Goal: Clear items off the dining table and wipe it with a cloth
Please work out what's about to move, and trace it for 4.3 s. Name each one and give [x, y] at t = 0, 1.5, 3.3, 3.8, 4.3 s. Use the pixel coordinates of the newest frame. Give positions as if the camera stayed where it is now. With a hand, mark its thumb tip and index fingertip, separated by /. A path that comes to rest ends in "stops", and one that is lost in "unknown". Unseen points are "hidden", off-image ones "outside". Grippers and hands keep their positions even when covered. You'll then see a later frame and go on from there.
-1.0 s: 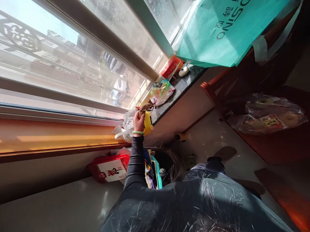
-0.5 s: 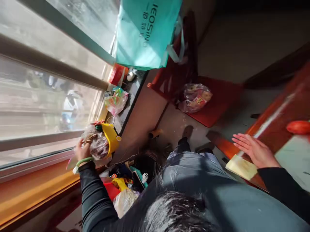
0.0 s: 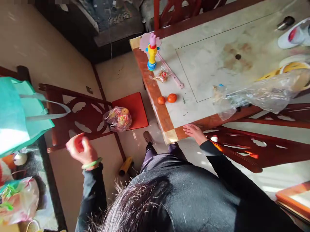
smaller red tomato: [161, 101] [168, 114] [156, 150] [34, 200] hidden
larger red tomato: [172, 98] [176, 102] [164, 157] [46, 197] [31, 171]
left hand: [102, 129]/[102, 127] [163, 109]/[167, 109] [151, 148]/[157, 147] [24, 199]/[32, 190] [10, 167]/[22, 165]
right hand: [185, 124]/[185, 126] [171, 107]/[170, 103] [172, 160]/[161, 150] [147, 153]/[145, 149] [31, 185]/[28, 167]

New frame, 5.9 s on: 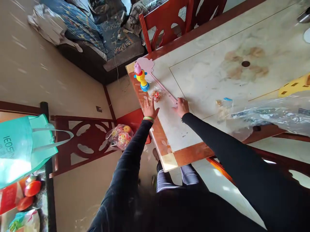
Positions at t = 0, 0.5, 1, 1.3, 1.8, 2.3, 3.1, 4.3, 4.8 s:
pink fly swatter: [158, 82] [169, 78] [215, 119] outside hidden hidden outside outside outside
small red and clear snack wrapper: [156, 96] [156, 100] [165, 108] [166, 105] [196, 123] [217, 130] outside [308, 102] outside
clear plastic bag: [271, 116] [271, 116] [271, 116] [271, 116] [271, 116] [271, 116] [271, 116] [287, 113] outside
left hand: [157, 109]/[152, 98] [159, 104]/[153, 95] [167, 115]/[162, 103] [168, 112]/[162, 102] [198, 127]/[190, 119] [221, 131]/[211, 122] outside/[275, 107] [309, 105]/[288, 98] outside
right hand: [173, 108]/[175, 100] [184, 104]/[184, 103] [219, 171]/[214, 171] outside outside outside [300, 113]/[278, 121] outside outside

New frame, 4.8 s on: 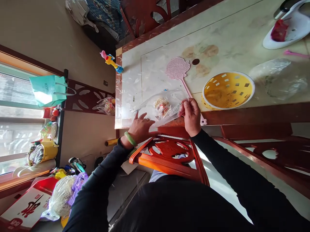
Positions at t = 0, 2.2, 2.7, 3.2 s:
clear plastic bag: [162, 108] hidden [91, 167] [28, 196]
small blue pen-like stick: hidden [110, 148] [95, 151] [78, 140]
right hand: [184, 100]/[182, 104] [114, 150]/[116, 151] [99, 151]/[102, 150] [80, 139]/[80, 139]

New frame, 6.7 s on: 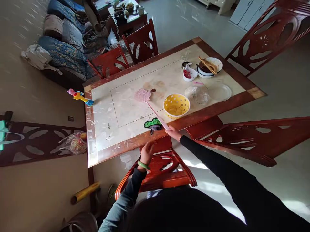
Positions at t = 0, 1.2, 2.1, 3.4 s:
pink fly swatter: hidden [165, 96] [176, 100] [176, 100]
yellow perforated colander bowl: [176, 106] [199, 129] [187, 139] [117, 177]
green and black cleaning cloth: [153, 124] [153, 124] [153, 124] [158, 113]
left hand: [157, 144]/[156, 144] [177, 118]/[174, 122] unknown

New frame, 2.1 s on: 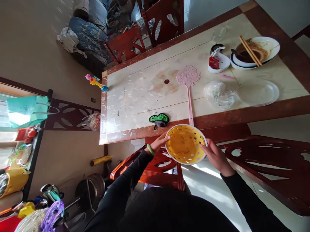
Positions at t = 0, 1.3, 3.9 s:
yellow perforated colander bowl: [186, 144] [120, 158] [128, 150]
green and black cleaning cloth: [159, 120] [164, 108] [123, 147]
right hand: [198, 144]/[200, 145] [166, 113]/[165, 108] [131, 144]/[125, 143]

